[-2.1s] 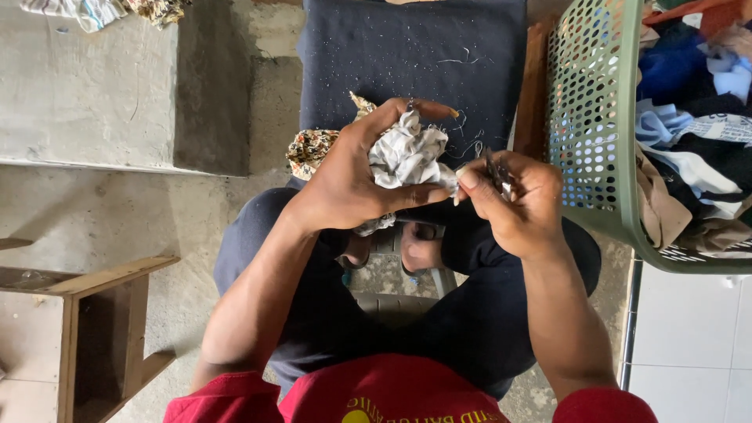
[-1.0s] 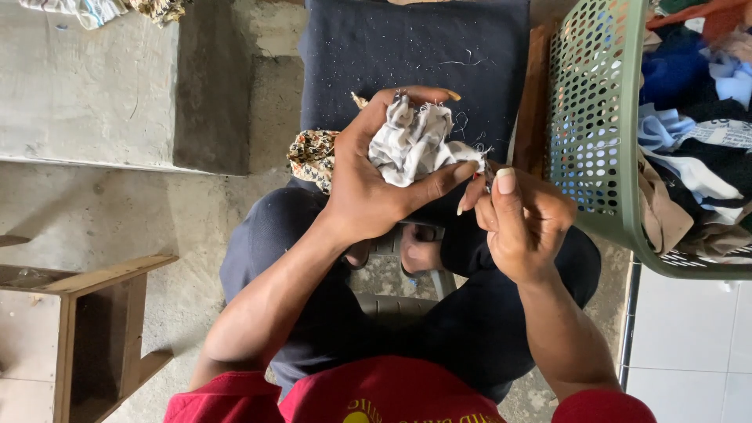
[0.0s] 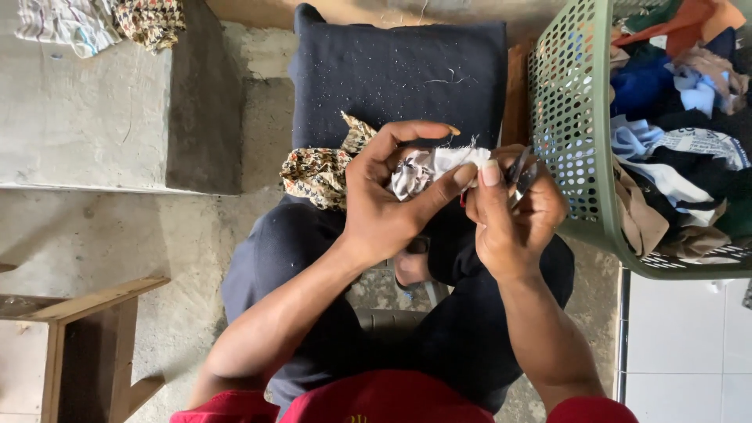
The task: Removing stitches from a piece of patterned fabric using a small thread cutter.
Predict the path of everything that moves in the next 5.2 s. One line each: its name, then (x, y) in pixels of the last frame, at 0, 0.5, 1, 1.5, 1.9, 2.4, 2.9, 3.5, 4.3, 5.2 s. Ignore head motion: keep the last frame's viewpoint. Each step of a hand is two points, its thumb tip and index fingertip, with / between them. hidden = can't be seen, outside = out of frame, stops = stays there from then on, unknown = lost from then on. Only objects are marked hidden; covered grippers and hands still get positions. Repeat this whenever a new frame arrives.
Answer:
white patterned fabric piece: (432, 168) (414, 169) (412, 177) (418, 181) (416, 181) (413, 185) (410, 183) (412, 184) stops
small metal thread cutter: (519, 175) (484, 182) (482, 178) (481, 175) (486, 174) (476, 185) (466, 190) stops
left hand: (465, 173)/(446, 134) (450, 163)/(419, 132) (454, 174)/(414, 148) (459, 177)/(419, 152) (458, 178)/(418, 153) (449, 192)/(422, 117) (444, 187)/(425, 114) (447, 191)/(429, 122) (448, 187)/(430, 117) (449, 190)/(438, 122)
right hand: (485, 171)/(487, 187) (493, 179)/(464, 151) (484, 184)/(462, 179) (489, 185)/(463, 211) (494, 184)/(468, 183) (491, 186)/(474, 215) (476, 191)/(482, 234) (467, 190)/(495, 240) (468, 187)/(474, 229) (469, 189)/(480, 236)

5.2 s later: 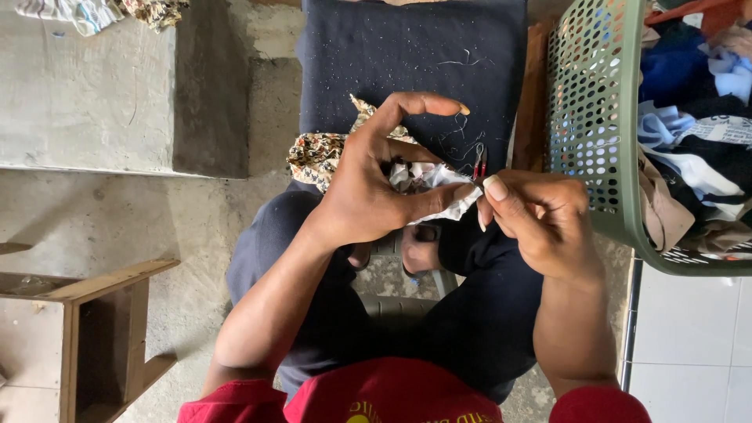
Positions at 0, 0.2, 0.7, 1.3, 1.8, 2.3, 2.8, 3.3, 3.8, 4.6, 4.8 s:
white patterned fabric piece: (432, 181) (432, 181) (432, 184) (434, 188) (434, 190) (435, 191) (437, 196) (437, 197) (436, 197) (430, 190) (426, 185)
small metal thread cutter: (481, 184) (479, 186) (479, 190) (472, 191) (473, 192) (469, 193) (471, 198) (469, 195) (470, 196) (513, 184) (519, 183)
left hand: (467, 184)/(458, 111) (467, 187)/(457, 113) (464, 192)/(458, 117) (469, 200)/(466, 118) (468, 202)/(468, 120) (468, 207)/(469, 121) (470, 211)/(472, 123) (469, 213)/(473, 123) (471, 211)/(473, 123) (450, 206)/(460, 155) (429, 181)/(444, 171)
right hand: (488, 183)/(498, 234) (485, 186)/(486, 228) (490, 191)/(485, 230) (482, 194)/(485, 229) (484, 195)/(485, 230) (480, 195)/(481, 228) (478, 201)/(475, 225) (475, 196)/(467, 218) (478, 199)/(469, 216) (477, 178)/(486, 182) (484, 181)/(493, 185)

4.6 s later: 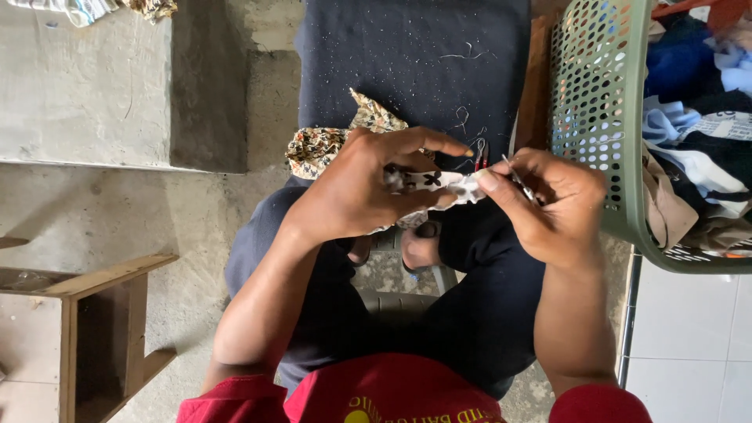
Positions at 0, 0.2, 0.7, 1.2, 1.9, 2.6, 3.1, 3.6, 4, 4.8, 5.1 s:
white patterned fabric piece: (435, 187) (430, 181) (443, 190) (448, 189) (454, 179) (430, 169) (413, 162) (408, 157) stops
small metal thread cutter: (519, 181) (526, 180) (521, 179) (524, 178) (559, 154) (527, 177) (512, 187) (488, 183) (490, 183) stops
left hand: (455, 204)/(466, 151) (434, 177)/(450, 167) (453, 156)/(432, 173) (457, 176)/(465, 142) (460, 207)/(416, 195) (475, 189)/(424, 141) (461, 190)/(397, 148) (463, 180)/(394, 147) stops
right hand: (482, 174)/(491, 179) (489, 178)/(499, 182) (485, 178)/(495, 188) (488, 176)/(498, 179) (527, 154)/(530, 165) (494, 175)/(500, 181) (528, 186)/(514, 170) (494, 188)/(475, 198) (496, 190)/(480, 206) (497, 184)/(481, 204) (503, 182)/(491, 199)

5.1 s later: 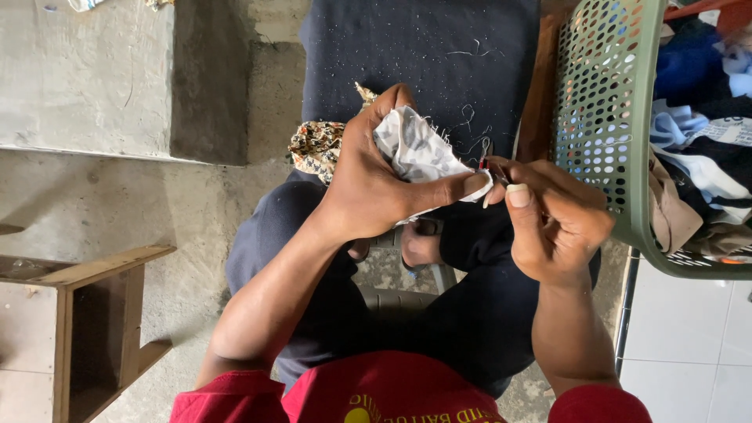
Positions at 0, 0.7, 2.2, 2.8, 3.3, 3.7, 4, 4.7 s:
white patterned fabric piece: (421, 155) (426, 167) (430, 177) (429, 176) (436, 178) (437, 177) (439, 179) (441, 186)
small metal thread cutter: (504, 180) (491, 194) (484, 201) (483, 199) (480, 197) stops
left hand: (480, 179)/(408, 149) (475, 185)/(414, 161) (474, 208)/(419, 166) (474, 208)/(419, 166) (476, 208)/(430, 169) stops
right hand: (514, 183)/(501, 200) (501, 198)/(493, 217) (493, 205)/(481, 221) (493, 201)/(484, 220) (486, 202)/(483, 201) (491, 197)/(502, 220) (486, 196)/(479, 191) (490, 197)/(498, 219)

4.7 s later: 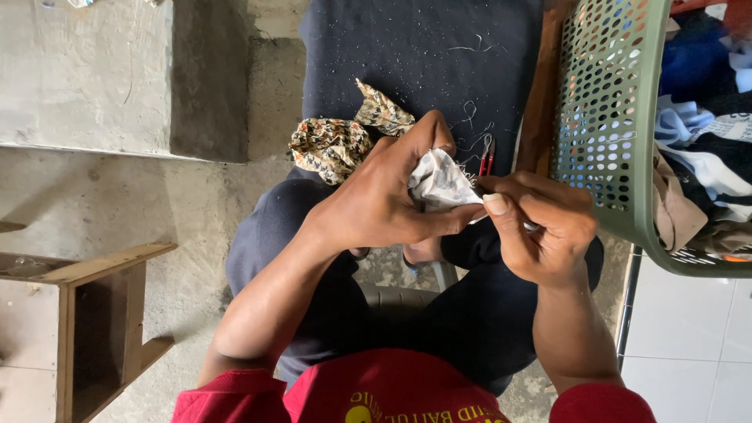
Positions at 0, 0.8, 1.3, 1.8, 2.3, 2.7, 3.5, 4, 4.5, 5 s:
white patterned fabric piece: (443, 184) (449, 188) (445, 188) (449, 192) (453, 193) stops
left hand: (482, 210)/(434, 167) (482, 221)/(444, 172) (480, 217)/(439, 171) (480, 229)/(448, 181) (484, 232)/(453, 183) stops
right hand: (493, 196)/(501, 218) (493, 195)/(478, 189) (489, 194)/(473, 184) (488, 193)/(474, 183) (492, 192)/(475, 182) (493, 191)/(475, 181) (489, 194)/(478, 180) stops

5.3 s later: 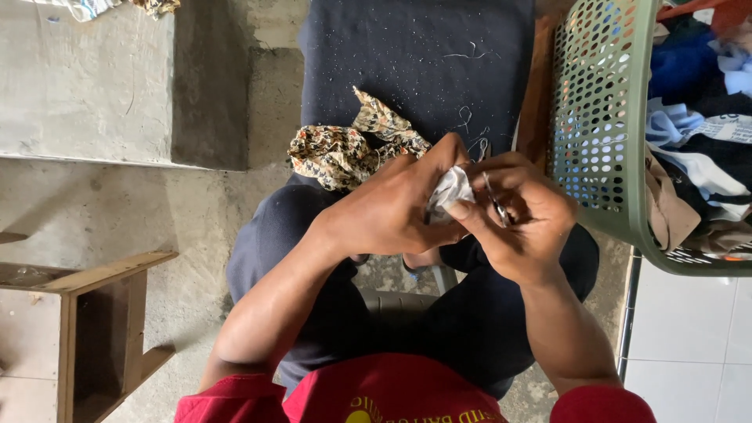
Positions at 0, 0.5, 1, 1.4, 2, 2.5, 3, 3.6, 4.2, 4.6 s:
white patterned fabric piece: (449, 194) (452, 197) (449, 186) (440, 209) (431, 188) (437, 199) (434, 203) (426, 206) (423, 213) (423, 213)
small metal thread cutter: (496, 201) (528, 186) (517, 181) (503, 194) (503, 189) (505, 181) (504, 184) (498, 197) stops
left hand: (462, 227)/(457, 188) (456, 186)/(454, 163) (464, 171)/(466, 181) (467, 193)/(470, 196) (461, 210)/(441, 204) (464, 211)/(414, 217) (457, 205)/(447, 211) (445, 207)/(436, 210) (442, 217)/(424, 224) (439, 217)/(423, 222)
right hand: (454, 201)/(478, 199) (493, 186)/(505, 184) (469, 195)/(491, 168) (460, 202)/(469, 190) (466, 184)/(468, 188) (473, 173)/(476, 185) (451, 207)/(467, 169) (442, 195)/(454, 202) (451, 184)/(467, 202) (461, 179)/(471, 200)

